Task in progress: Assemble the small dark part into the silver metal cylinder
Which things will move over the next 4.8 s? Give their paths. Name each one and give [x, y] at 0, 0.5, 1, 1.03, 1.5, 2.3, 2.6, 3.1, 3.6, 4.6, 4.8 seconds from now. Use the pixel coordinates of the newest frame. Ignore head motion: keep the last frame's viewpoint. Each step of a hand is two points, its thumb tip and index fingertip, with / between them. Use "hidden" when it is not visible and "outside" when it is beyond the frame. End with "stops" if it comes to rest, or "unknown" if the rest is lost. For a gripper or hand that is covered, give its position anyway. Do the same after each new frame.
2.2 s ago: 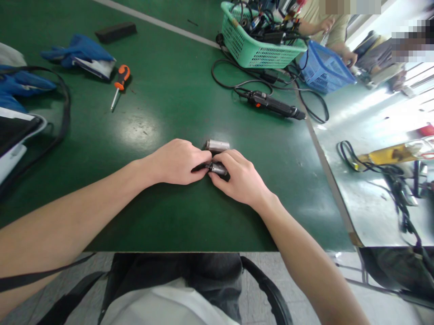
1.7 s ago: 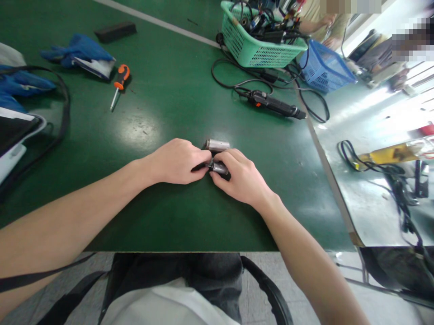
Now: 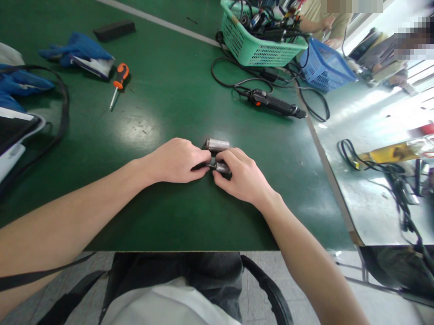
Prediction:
large silver metal cylinder: [218, 144] [218, 144] [218, 144] [218, 144] [218, 144] [215, 145] [222, 152] [219, 149] [219, 152] stops
small silver cylinder with black ends: [222, 168] [225, 171] [288, 142] stops
slim dark part: [201, 165] [201, 165] [202, 165] [202, 164] [203, 164] [201, 163] [201, 156] stops
left hand: [206, 168]/[200, 166] [210, 173]/[199, 165] [210, 171]/[201, 165] [210, 171]/[200, 165] [211, 170]/[200, 165] [206, 164]/[202, 163] [205, 158]/[204, 155] [203, 153]/[202, 153] stops
right hand: [217, 171]/[217, 167] [227, 173]/[215, 169] [283, 143]/[279, 140] [281, 142]/[278, 140] [278, 141]/[280, 134] [211, 150]/[209, 143] [219, 158]/[215, 150] [216, 156]/[208, 146] [212, 158]/[210, 151] stops

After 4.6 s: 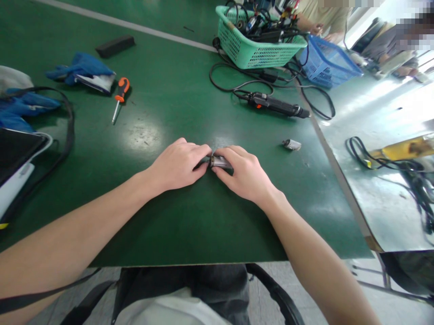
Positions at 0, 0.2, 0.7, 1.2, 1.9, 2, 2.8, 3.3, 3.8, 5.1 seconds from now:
large silver metal cylinder: [221, 162] [222, 162] [224, 162] [225, 162] [225, 161] [225, 162] [225, 162] [225, 163] [227, 158] [262, 140]
right hand: [216, 167]/[212, 158] [217, 168]/[214, 159] [219, 167]/[215, 158] [221, 167]/[218, 159] [220, 167]/[217, 159] [220, 167]/[217, 159] [221, 167]/[217, 159] [221, 169]/[213, 159] [236, 163]/[220, 159] [262, 144]/[256, 137]

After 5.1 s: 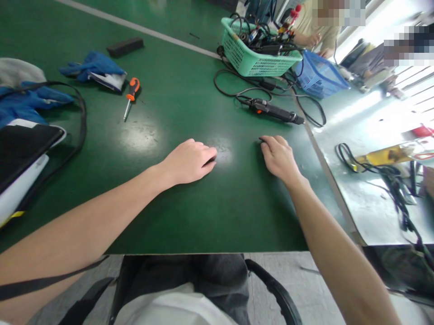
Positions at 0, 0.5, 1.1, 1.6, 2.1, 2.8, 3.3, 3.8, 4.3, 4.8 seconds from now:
large silver metal cylinder: [263, 142] [215, 144] [228, 144] stops
small silver cylinder with black ends: hidden hidden [230, 153] [234, 167] stops
slim dark part: [210, 161] [205, 152] hidden hidden [210, 167] stops
left hand: [214, 162]/[209, 163] [207, 151]/[206, 151] [210, 156]/[221, 142] [212, 157]/[221, 144] [215, 170]/[210, 170] stops
right hand: [264, 145]/[258, 139] [215, 148]/[209, 138] [227, 159]/[223, 151] [226, 173]/[223, 167] [227, 172]/[221, 166] [222, 171]/[220, 166] stops

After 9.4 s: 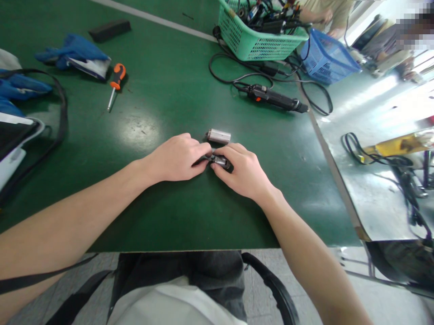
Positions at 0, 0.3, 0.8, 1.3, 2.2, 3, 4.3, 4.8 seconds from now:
large silver metal cylinder: [219, 136] [219, 136] [219, 136] [219, 136] [219, 136] [219, 136] [215, 142] [218, 155]
small silver cylinder with black ends: [221, 161] [222, 161] [221, 160] [221, 161] [218, 159] [219, 157] [299, 145] [299, 145]
left hand: [207, 162]/[203, 161] [208, 162]/[202, 162] [208, 161]/[203, 161] [208, 162]/[203, 162] [206, 161]/[204, 160] [206, 160]/[203, 161] [200, 155]/[202, 149] [201, 158]/[206, 151]
right hand: [216, 165]/[212, 159] [217, 167]/[212, 159] [217, 165]/[211, 159] [217, 165]/[211, 159] [213, 164]/[211, 157] [214, 164]/[214, 157] [210, 147]/[205, 137] [215, 160]/[207, 150]

